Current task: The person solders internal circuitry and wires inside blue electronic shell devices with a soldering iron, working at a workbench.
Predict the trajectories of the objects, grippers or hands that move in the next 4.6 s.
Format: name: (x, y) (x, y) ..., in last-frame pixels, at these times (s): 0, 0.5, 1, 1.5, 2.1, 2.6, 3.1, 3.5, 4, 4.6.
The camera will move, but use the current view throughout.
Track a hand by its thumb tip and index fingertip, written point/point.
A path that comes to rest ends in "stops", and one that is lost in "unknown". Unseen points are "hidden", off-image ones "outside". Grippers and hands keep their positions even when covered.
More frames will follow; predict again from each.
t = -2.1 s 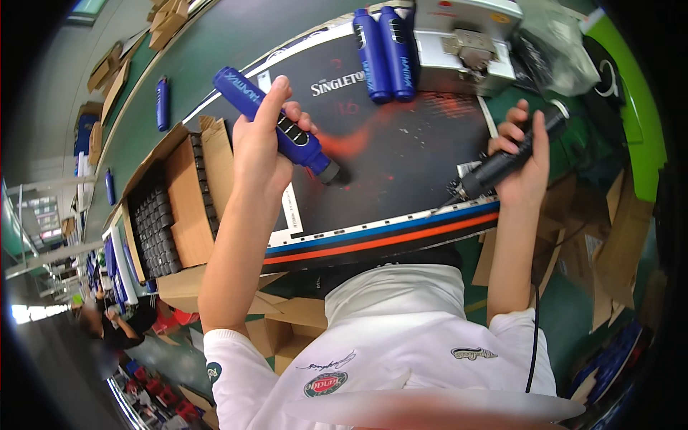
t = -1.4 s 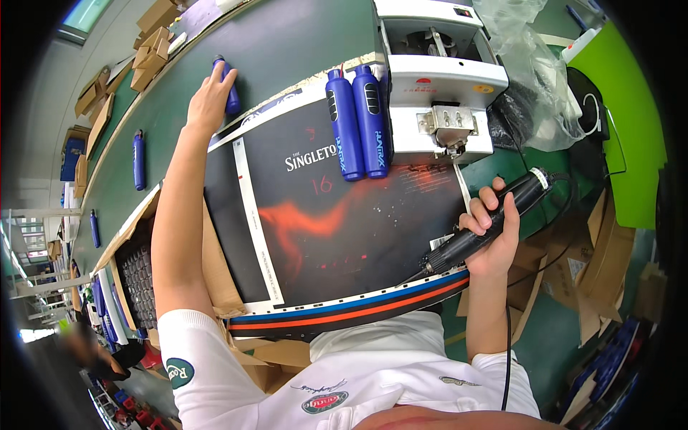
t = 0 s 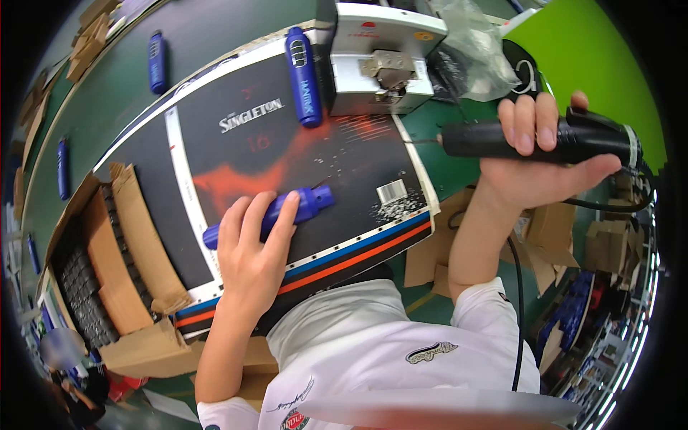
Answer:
black corded electric screwdriver: (537, 140) (525, 38) (502, 95) (427, 190) (402, 229) (462, 197) (343, 217) (334, 213) (374, 199) (446, 192)
blue device shell: (271, 216) (275, 216) (278, 218) (279, 218) (278, 218) (277, 213) (234, 233) (256, 218) (296, 187) (354, 193)
small black round cap: hidden hidden hidden hidden hidden hidden hidden hidden (113, 294) (206, 261)
left hand: (285, 229)/(294, 198) (292, 224)/(294, 195) (292, 229)/(300, 195) (295, 225)/(297, 193) (290, 227)/(296, 191) (291, 222)/(296, 188) (207, 306)/(157, 256) (119, 274)/(90, 258) (114, 307)/(103, 284) (211, 281)/(193, 238)

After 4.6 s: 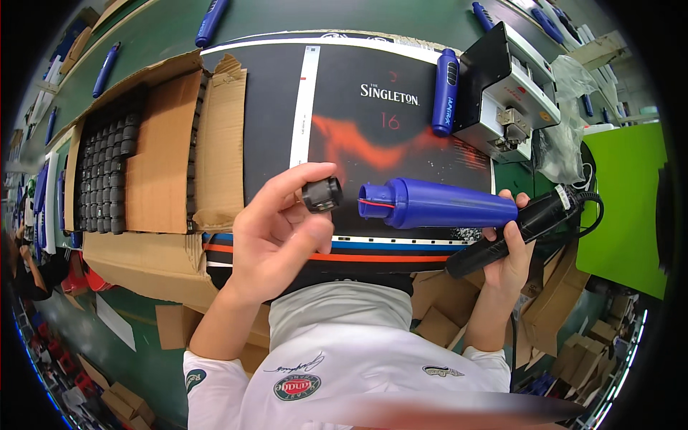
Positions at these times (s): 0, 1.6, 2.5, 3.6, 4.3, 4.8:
black corded electric screwdriver: (516, 232) (528, 137) (563, 162) (505, 212) (501, 213) (539, 218)
blue device shell: (439, 204) (420, 168) (369, 151) (323, 5) outside outside
blue device shell: (484, 17) (484, 17) (484, 17) (484, 17) (445, 17) (407, 179)
small black round cap: (323, 195) (351, 182) hidden hidden hidden hidden
left hand: (315, 216)/(321, 167) (348, 193)/(355, 169) (388, 152)/(400, 128) outside (407, 25)/(406, 27) (359, 198)/(394, 172)
right hand: (506, 224)/(520, 197) (447, 160)/(473, 122) (528, 141)/(534, 117) (522, 203)/(514, 192) (520, 202)/(511, 189) (569, 221)/(556, 182)

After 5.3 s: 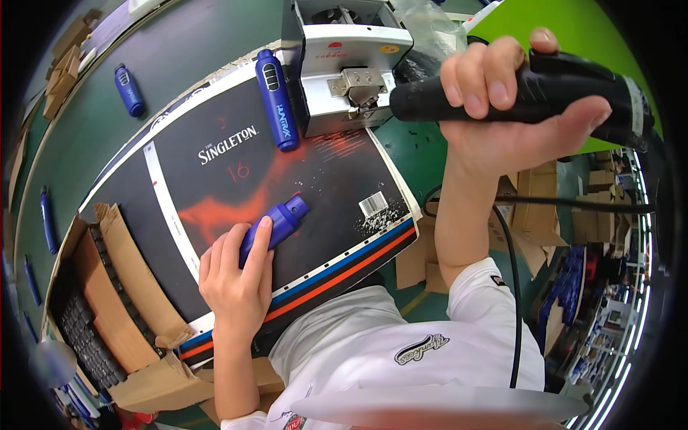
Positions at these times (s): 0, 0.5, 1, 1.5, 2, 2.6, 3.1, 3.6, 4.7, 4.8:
black corded electric screwdriver: (521, 95) (473, 28) (453, 117) (378, 182) (345, 215) (405, 181) (314, 252) (339, 220) (430, 200) (431, 201)
blue device shell: (261, 236) (261, 234) (259, 236) (257, 238) (255, 239) (249, 240) (211, 278) (255, 220) (337, 226) (339, 228)
right hand: (609, 142)/(541, 39) (538, 6)/outside (592, 135)/(474, 46) (541, 277)/(372, 130) (450, 340)/(313, 192) (537, 261)/(411, 120) (299, 252)/(291, 220) (322, 208)/(319, 175) (411, 218)/(416, 162) (412, 218)/(418, 162)

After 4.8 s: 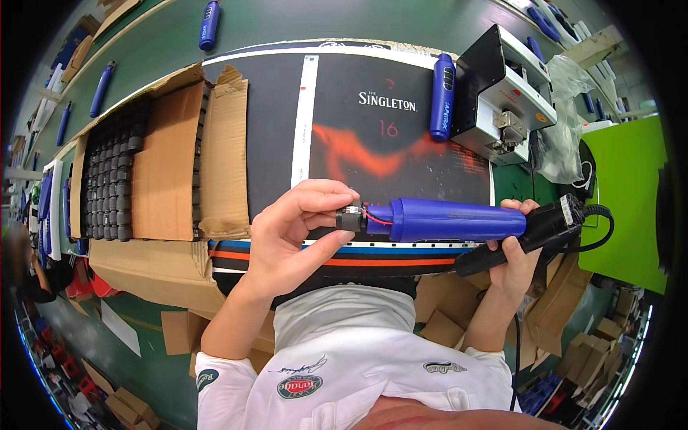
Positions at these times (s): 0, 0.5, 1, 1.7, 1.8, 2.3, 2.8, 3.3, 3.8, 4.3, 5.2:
black corded electric screwdriver: (521, 236) (527, 247) (556, 189) (544, 173) (550, 179) (500, 207) (499, 211) (501, 212) (499, 198) (511, 211) (574, 203)
blue device shell: (442, 98) (442, 98) (442, 98) (442, 98) (442, 98) (442, 98) (442, 98) (442, 98) (412, 78) (366, 205) (372, 182)
blue device shell: (446, 220) (453, 225) (472, 188) (442, 161) (449, 193) (464, 122) (382, 6) (277, 6) stops
small black round cap: (349, 218) (362, 220) (378, 184) (390, 181) (392, 180) (401, 178) outside hidden hidden hidden hidden
left hand: (345, 234)/(349, 195) (356, 237)/(363, 200) (374, 196)/(385, 127) (420, 166)/(430, 139) (416, 165)/(429, 138) (402, 90)/(403, 81) (319, 15)/(351, 8) (337, 9)/outside (390, 65)/(386, 51) (342, 190)/(351, 150) (366, 195)/(386, 162)
right hand: (506, 240)/(523, 205) (507, 252)/(530, 218) (488, 197)/(521, 155) (502, 170)/(520, 132) (516, 168)/(531, 137) (521, 187)/(516, 175) (511, 195)/(509, 184) (510, 198)/(507, 187) (514, 177)/(499, 177) (533, 206)/(522, 180) (615, 232)/(598, 167)

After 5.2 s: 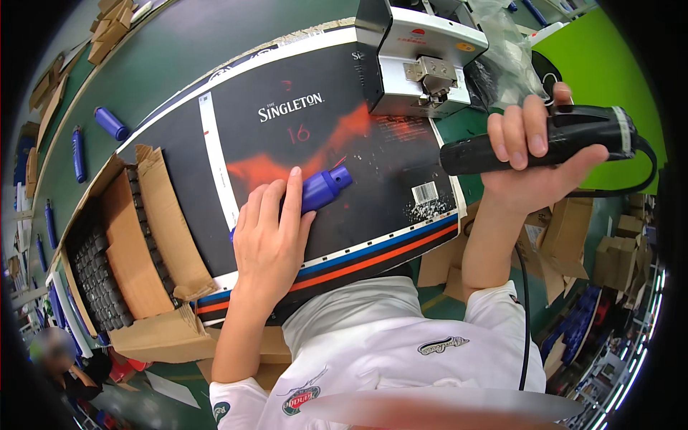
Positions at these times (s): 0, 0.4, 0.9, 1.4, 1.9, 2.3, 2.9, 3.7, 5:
black corded electric screwdriver: (537, 140) (575, 112) (554, 55) (495, 41) (558, 69) (538, 44) (562, 73) (491, 41) (403, 172)
right hand: (604, 161)/(555, 82) (651, 185)/(613, 73) (645, 121)/(558, 6) (469, 22)/(438, 33) (634, 158)/(552, 17) (602, 46)/outside (640, 117)/(571, 26) (511, 6)/(448, 8) (491, 324)/(372, 128)

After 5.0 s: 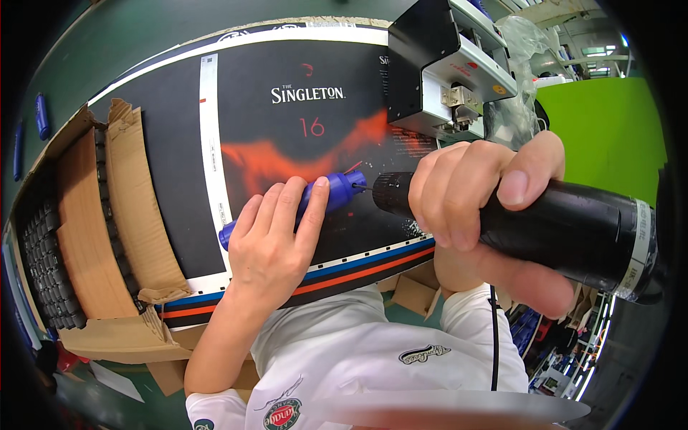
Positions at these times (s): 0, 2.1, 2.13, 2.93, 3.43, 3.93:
black corded electric screwdriver: (516, 218) (437, 209) (440, 210) (520, 242) (531, 233) (450, 132)
blue device shell: (295, 206) (352, 183) (354, 185) (424, 220) (428, 215) (325, 186)
small black round cap: hidden (106, 262) (118, 269) (291, 255) (299, 252) (284, 200)
left hand: (302, 218)/(321, 180) (98, 277)/(89, 232) (108, 283)/(99, 235) (292, 280)/(280, 233) (300, 273)/(297, 230) (284, 211)/(281, 173)
right hand: (548, 333)/(521, 181) (437, 202)/(438, 159) (441, 203)/(443, 159) (501, 250)/(526, 192) (509, 236)/(529, 174) (360, 193)/(384, 121)

